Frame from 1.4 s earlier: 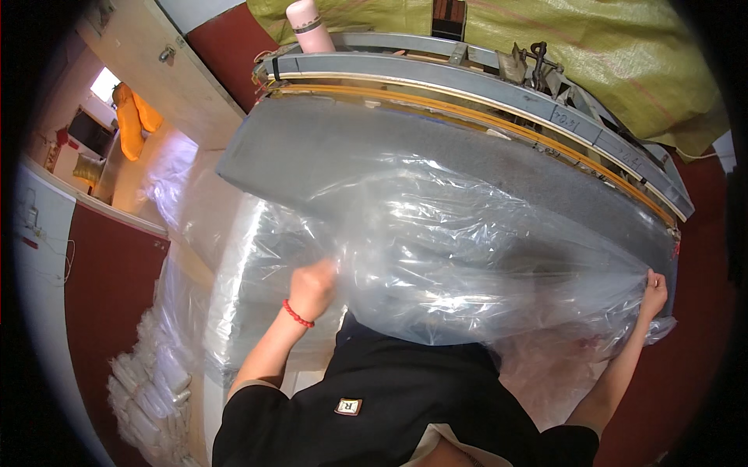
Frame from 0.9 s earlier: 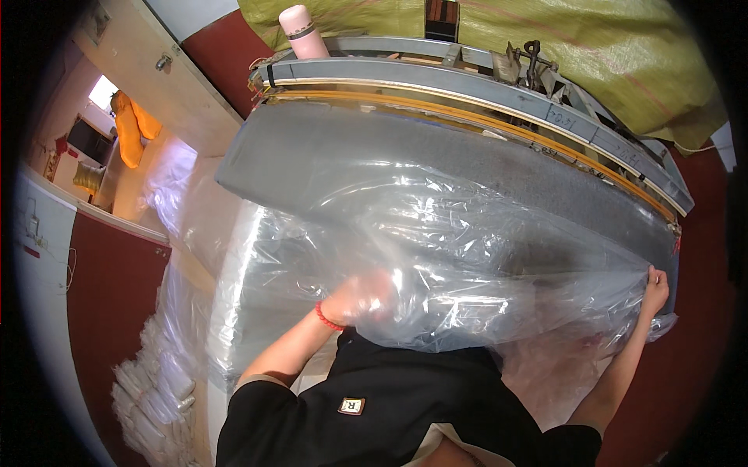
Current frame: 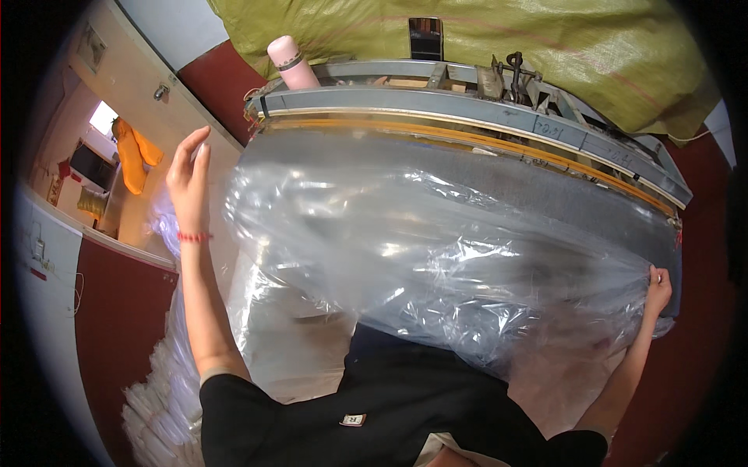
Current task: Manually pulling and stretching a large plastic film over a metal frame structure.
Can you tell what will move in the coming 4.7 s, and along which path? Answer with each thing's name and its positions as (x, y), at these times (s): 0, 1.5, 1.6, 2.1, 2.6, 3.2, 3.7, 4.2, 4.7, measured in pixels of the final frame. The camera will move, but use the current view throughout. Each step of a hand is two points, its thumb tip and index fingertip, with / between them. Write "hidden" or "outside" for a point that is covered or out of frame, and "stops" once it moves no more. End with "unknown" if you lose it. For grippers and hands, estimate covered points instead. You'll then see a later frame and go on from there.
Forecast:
clear plastic film sheet: (444, 263) (457, 275) (458, 275) (458, 276) (459, 270) (471, 270) (469, 258) (480, 244) (481, 238)
left hand: (206, 147)/(205, 129) (325, 239)/(323, 218) (327, 242)/(325, 218) (323, 233)/(321, 223) (315, 202)/(311, 202) (342, 166)/(335, 154) (336, 155)/(336, 155) (314, 122)/(315, 126) (307, 121)/(303, 126)
right hand: (656, 266)/(658, 273) (663, 271)/(663, 279) (663, 271)/(663, 279) (663, 271)/(664, 278) (664, 272)/(664, 278) (665, 275)/(664, 281) (671, 270)/(670, 274) (656, 205)/(653, 210) (662, 204)/(661, 206)

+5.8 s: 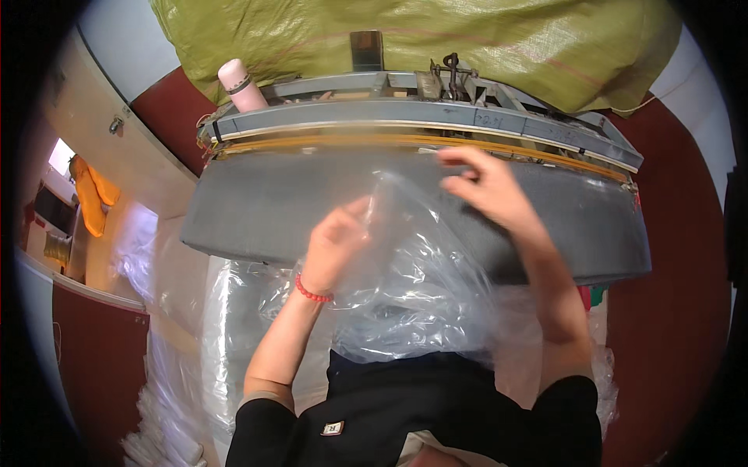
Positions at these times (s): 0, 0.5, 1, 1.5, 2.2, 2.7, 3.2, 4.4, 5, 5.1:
clear plastic film sheet: (409, 280) (404, 287) (446, 284) (398, 236) (463, 272) (504, 271) (509, 273) (427, 258) (424, 268) (426, 270)
left hand: (368, 236)/(359, 234) (337, 248)/(359, 234) (230, 309)/(232, 305) (227, 198)/(202, 182) (334, 173)/(339, 168) (540, 380)/(542, 387) (497, 339)/(510, 332) (236, 236)/(228, 216) (337, 226)/(332, 191) (340, 228)/(332, 194)
right hand: (452, 180)/(447, 165) (460, 173)/(454, 175) (615, 158)/(610, 152) (640, 219)/(642, 222) (629, 221)/(633, 226) (632, 221)/(631, 228) (632, 220)/(631, 226) (633, 221)/(632, 226) (638, 223)/(636, 228) (644, 227)/(640, 227)

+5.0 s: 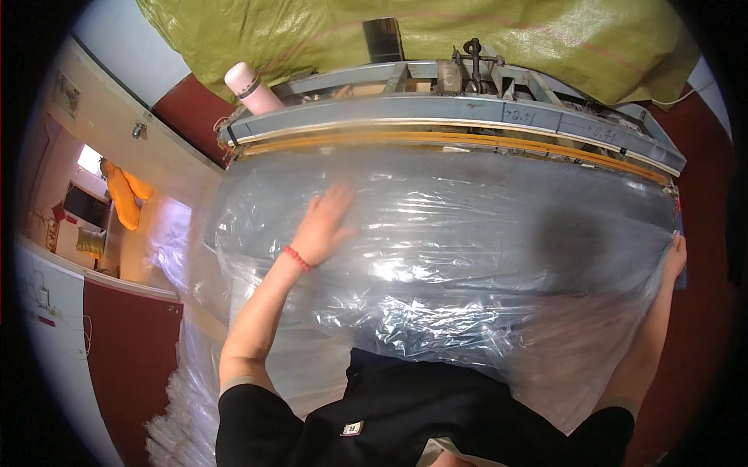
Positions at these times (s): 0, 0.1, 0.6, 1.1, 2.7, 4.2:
clear plastic film sheet: (450, 274) (452, 277) (478, 286) (477, 245) (452, 257) (463, 253)
left hand: (357, 231)/(352, 193) (359, 233)/(352, 197) (345, 181)/(340, 179) (279, 146)/(281, 152) (303, 227)/(289, 203) (292, 166)/(291, 168)
right hand: (679, 233)/(676, 237) (684, 237)/(680, 236) (714, 257)/(712, 249) (643, 168)/(641, 173) (650, 248)/(650, 250) (669, 225)/(667, 226)

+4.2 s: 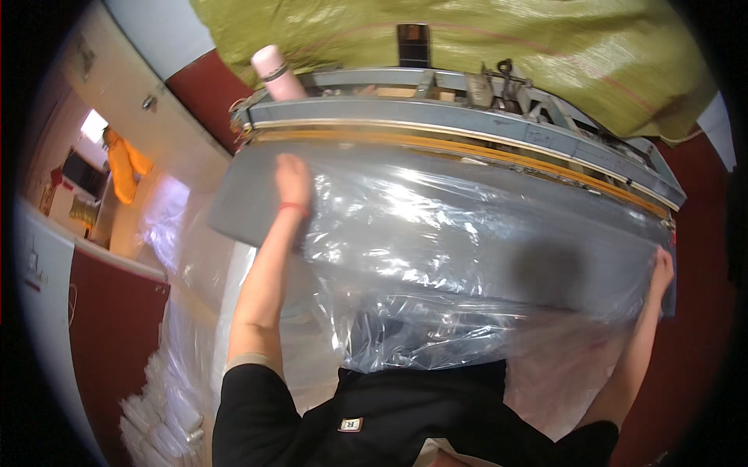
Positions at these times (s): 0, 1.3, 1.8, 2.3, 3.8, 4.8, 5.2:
clear plastic film sheet: (462, 263) (516, 273) (525, 335) (546, 370) hidden hidden hidden
clear plastic film sheet: (298, 339) (298, 339) (298, 339) (298, 339) (269, 334) (362, 359) (459, 351)
left hand: (298, 161)/(296, 164) (241, 185)/(242, 182) (476, 323)/(483, 307) (462, 330)/(476, 316) (280, 336)/(281, 336) (346, 280)/(347, 279) (345, 326)/(348, 321)
right hand: (658, 249)/(656, 250) (646, 351)/(646, 350) (538, 339)/(544, 341) (569, 432)/(570, 432) (513, 320)/(517, 318) (463, 371)/(459, 363) (693, 344)/(696, 338)

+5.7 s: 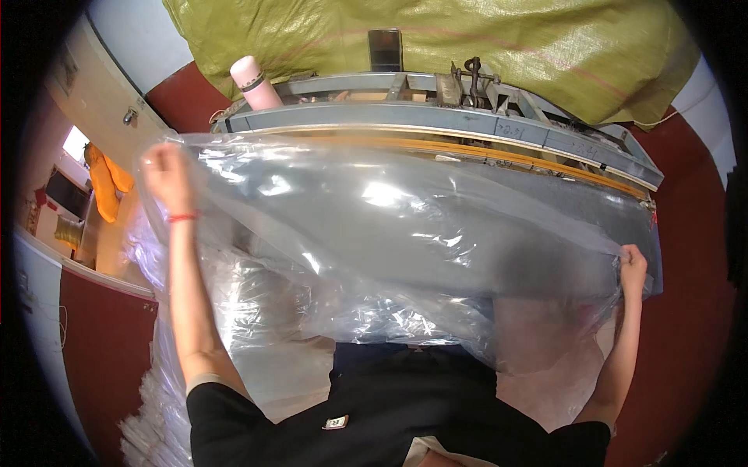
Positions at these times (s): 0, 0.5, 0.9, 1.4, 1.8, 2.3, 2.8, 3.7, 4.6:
clear plastic film sheet: (392, 245) (416, 260) (460, 243) (334, 237) (372, 243) (285, 301) (247, 329) (538, 321) (553, 292)
left hand: (176, 153)/(170, 149) (246, 181)/(236, 170) (207, 195)/(199, 182) (163, 230)/(159, 219) (207, 392)/(193, 393) (228, 463)/(230, 463) (176, 311)/(181, 310) (302, 213)/(303, 206) (308, 190)/(308, 182)
right hand: (627, 250)/(626, 249) (664, 206)/(671, 196) (620, 248)/(635, 241) (610, 229)/(620, 214) (622, 185)/(627, 177) (596, 178)/(603, 165) (454, 201)/(448, 186) (683, 290)/(681, 289) (646, 264)/(637, 268)

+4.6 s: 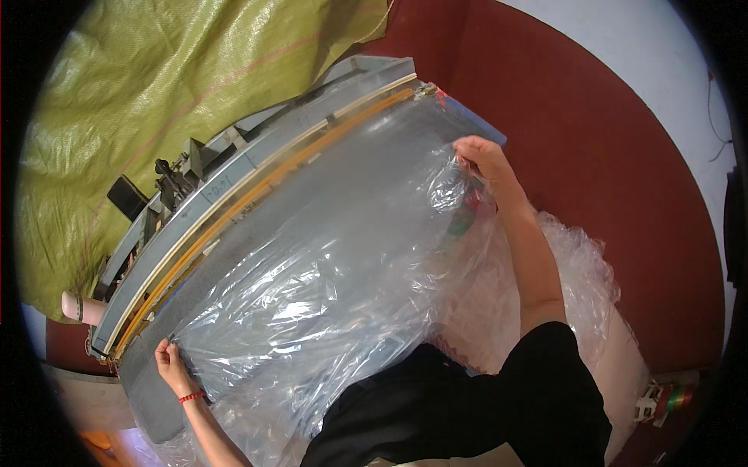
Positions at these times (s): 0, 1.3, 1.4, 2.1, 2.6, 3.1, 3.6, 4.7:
clear plastic film sheet: (327, 298) (265, 358) (260, 364) (278, 343) (281, 340) (281, 299) (275, 291) (231, 394)
left hand: (171, 345)/(166, 339) (155, 423)/(155, 421) (146, 426)/(146, 424) (168, 374)/(159, 367) (165, 361)/(162, 362) (128, 352)/(132, 355) (123, 342)/(127, 345) (152, 419)/(147, 415)
right hand: (460, 146)/(458, 155) (439, 120)/(445, 119) (439, 119)/(446, 119) (467, 110)/(471, 111) (516, 110)/(515, 108) (412, 101)/(415, 104) (409, 93)/(413, 95) (164, 339)/(142, 323)

